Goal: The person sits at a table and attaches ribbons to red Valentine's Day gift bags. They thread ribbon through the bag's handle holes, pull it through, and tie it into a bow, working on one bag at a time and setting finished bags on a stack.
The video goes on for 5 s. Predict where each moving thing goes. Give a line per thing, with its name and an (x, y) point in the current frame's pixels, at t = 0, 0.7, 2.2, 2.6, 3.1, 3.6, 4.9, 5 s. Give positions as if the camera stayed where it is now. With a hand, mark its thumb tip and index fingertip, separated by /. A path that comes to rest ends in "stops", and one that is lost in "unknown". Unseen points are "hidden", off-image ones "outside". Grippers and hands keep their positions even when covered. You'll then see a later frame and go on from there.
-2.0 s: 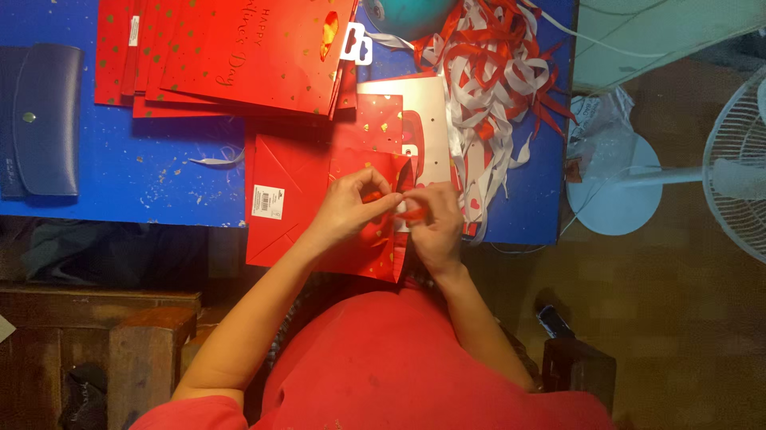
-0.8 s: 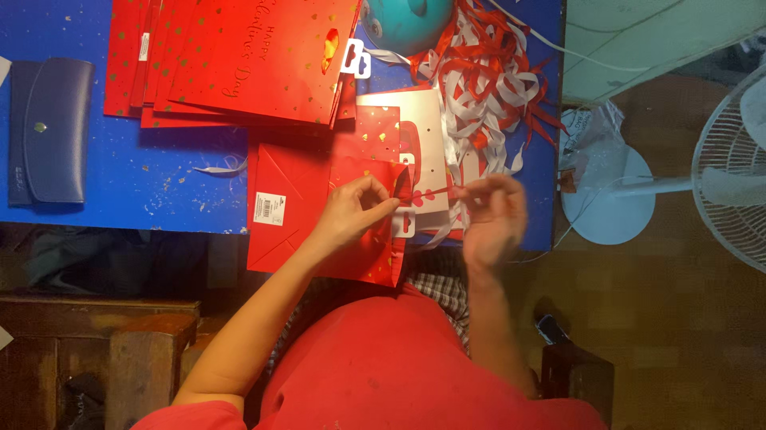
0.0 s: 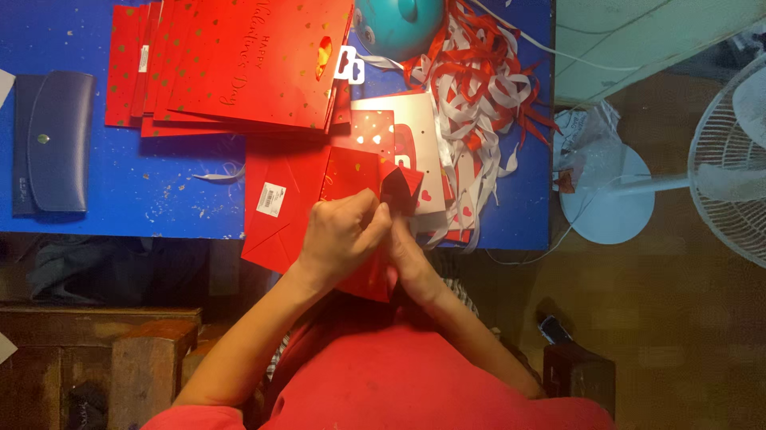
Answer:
red Valentine's gift bag: (323, 219) (335, 233) (331, 248) (350, 183) (345, 201) (342, 199) (333, 199) (332, 199)
red ribbon: hidden hidden hidden hidden hidden (479, 143) (384, 188) (376, 192)
left hand: (386, 206)/(368, 218) (375, 215)/(353, 234) (391, 220)/(388, 230) (396, 282)/(383, 284) (422, 239)/(399, 188) (421, 233)/(389, 173) (393, 191)/(403, 198) (380, 181)/(392, 186)
right hand: (391, 229)/(371, 219) (376, 259)/(366, 247) (392, 250)/(394, 237) (430, 210)/(437, 215) (427, 200)/(420, 181) (473, 141)/(482, 135) (402, 230)/(404, 223) (400, 240)/(402, 234)

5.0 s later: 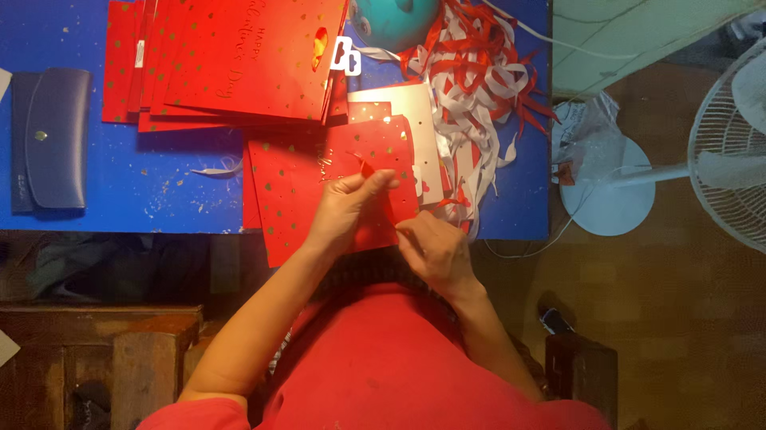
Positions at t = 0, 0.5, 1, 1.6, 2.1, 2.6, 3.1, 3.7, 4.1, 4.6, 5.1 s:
red ribbon: (376, 185) (412, 229) (455, 211) (397, 217) (378, 220) (380, 222) (368, 213) (354, 195) (351, 197) (358, 197) (313, 221)
left hand: (380, 175)/(392, 179) (405, 218)/(404, 215) (430, 213)/(408, 153) (371, 213)/(365, 217) (366, 217)/(370, 220) (372, 221)/(375, 219) (361, 207)/(367, 201) (355, 201)/(362, 200) (342, 191)/(350, 190) (352, 200)/(359, 203) (225, 202)/(237, 196)
right hand: (401, 233)/(402, 227) (407, 215)/(406, 205) (511, 200)/(509, 196) (398, 202)/(396, 195) (385, 215)/(387, 209) (387, 220)/(390, 214) (388, 220)/(391, 214) (388, 222)/(391, 220) (389, 223)/(390, 220) (396, 214)/(387, 201) (391, 206)/(394, 209)

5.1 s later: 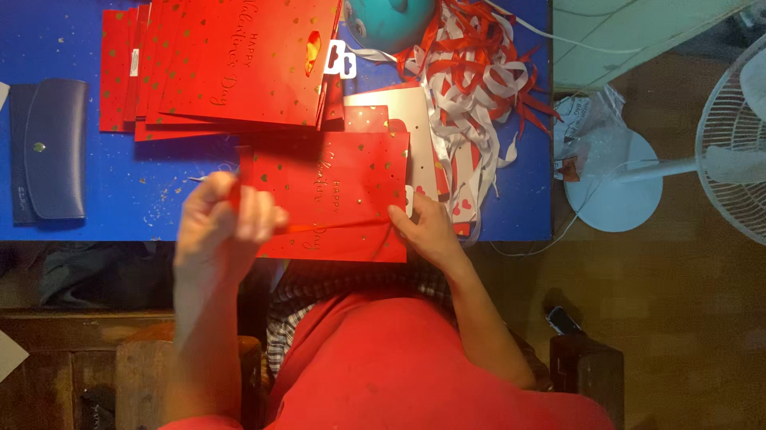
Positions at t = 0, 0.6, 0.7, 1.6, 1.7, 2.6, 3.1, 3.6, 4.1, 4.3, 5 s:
red Valentine's gift bag: (332, 197) (327, 195) (327, 195) (321, 199) (324, 202) stops
red ribbon: (311, 227) (359, 215) (363, 215) (357, 195) (359, 197) (371, 209) (373, 212) (397, 194) (400, 188) (384, 194) (430, 201)
left hand: (221, 211)/(234, 205) (355, 172)/(361, 175) (364, 179)/(368, 182) (375, 185)/(368, 187) (377, 189)/(370, 191) (388, 191)/(371, 199) (382, 191)/(370, 204) (379, 190)/(367, 201) (378, 189)/(368, 201) (377, 189)/(367, 201) (396, 199)/(372, 195)
right hand: (391, 208)/(395, 211) (391, 211)/(397, 169) (391, 212)/(398, 166) (389, 219)/(392, 187) (402, 204)/(392, 193) (397, 196)/(396, 191) (391, 198)/(396, 186) (410, 191)/(410, 180) (414, 187)/(415, 180) (392, 199)/(394, 185) (454, 184)/(443, 178)

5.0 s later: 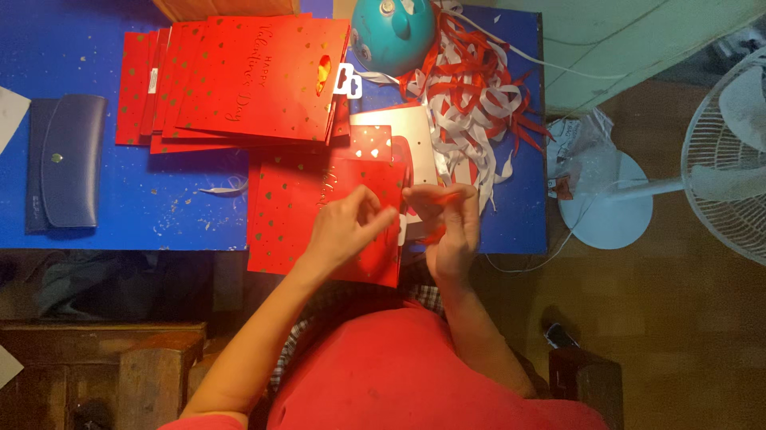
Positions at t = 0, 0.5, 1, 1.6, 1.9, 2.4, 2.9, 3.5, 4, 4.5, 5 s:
red Valentine's gift bag: (324, 219) (324, 217) (338, 224) (344, 214) (342, 220) (343, 220) (341, 219) (348, 215) (308, 184) (253, 95) (253, 95)
red ribbon: (431, 215) (428, 206) (424, 214) (419, 226) (401, 219) (400, 204) (394, 210) (385, 218) (403, 163) (308, 64) (308, 64)
left hand: (397, 212)/(373, 209) (388, 229)/(373, 217) (380, 240)/(366, 239) (359, 221)/(345, 224) (375, 227)/(357, 232) (379, 229)/(362, 230) (371, 231)/(357, 234) (369, 222)/(356, 227) (417, 316)/(410, 307) (392, 227)/(384, 218) (390, 233)/(390, 202)
right hand: (454, 198)/(443, 193) (439, 202)/(427, 191) (373, 222)/(359, 229) (423, 232)/(421, 201) (399, 251)/(398, 220) (397, 234)/(411, 205) (394, 230)/(391, 200) (405, 289)/(432, 183) (413, 213)/(426, 145) (426, 152)/(427, 126) (454, 126)/(451, 117)

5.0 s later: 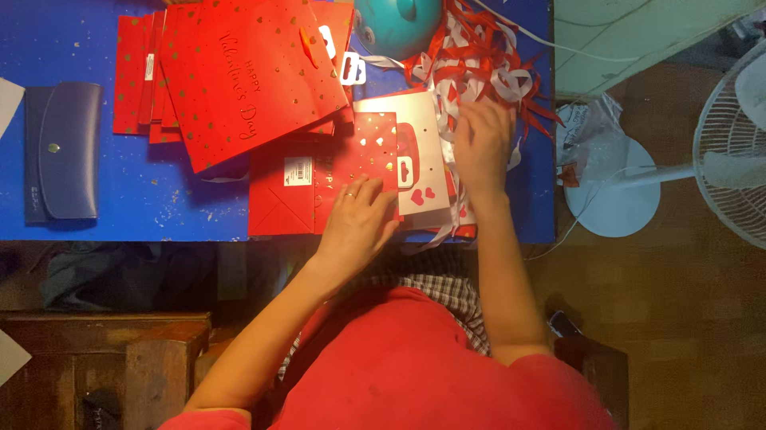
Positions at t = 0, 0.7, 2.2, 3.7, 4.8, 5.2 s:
red Valentine's gift bag: (323, 177) (323, 177) (326, 189) (334, 196) stops
red ribbon: hidden (442, 175) (441, 218) (384, 212) (360, 194) (350, 182)
left hand: (394, 222)/(393, 192) (398, 213)/(411, 202) (370, 210)/(371, 178) (373, 203)/(378, 194) (379, 209)/(379, 205) (370, 199)/(370, 195)
right hand: (459, 113)/(456, 104) (423, 208)/(421, 192) (450, 191)/(445, 188) (395, 220)/(394, 209) (395, 217)/(400, 215) (396, 204)/(404, 197)

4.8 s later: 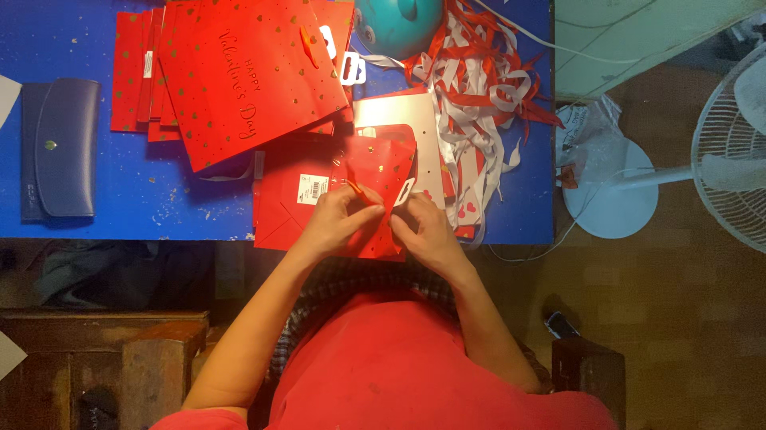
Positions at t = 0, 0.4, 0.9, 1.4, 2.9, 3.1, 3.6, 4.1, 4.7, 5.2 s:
red ribbon: (359, 193) (349, 181) (335, 249) (381, 231) (378, 223) (378, 217) (407, 181) (404, 185) (413, 176) (435, 168)
left hand: (378, 208)/(378, 205) (369, 198)/(369, 194) (272, 273)/(269, 266) (381, 185)/(387, 179) (389, 182)/(375, 183) (390, 187)/(375, 187) (390, 184)/(376, 186) (388, 183)/(373, 179) (387, 183)/(372, 182) (387, 185)/(379, 202)
right hand: (394, 217)/(399, 215) (395, 204)/(403, 197) (400, 205)/(408, 196) (401, 206)/(410, 169) (393, 185)/(389, 185) (392, 188)/(391, 187) (412, 184)/(416, 169) (418, 174)/(414, 171) (444, 164)/(438, 164) (489, 170)/(481, 165)

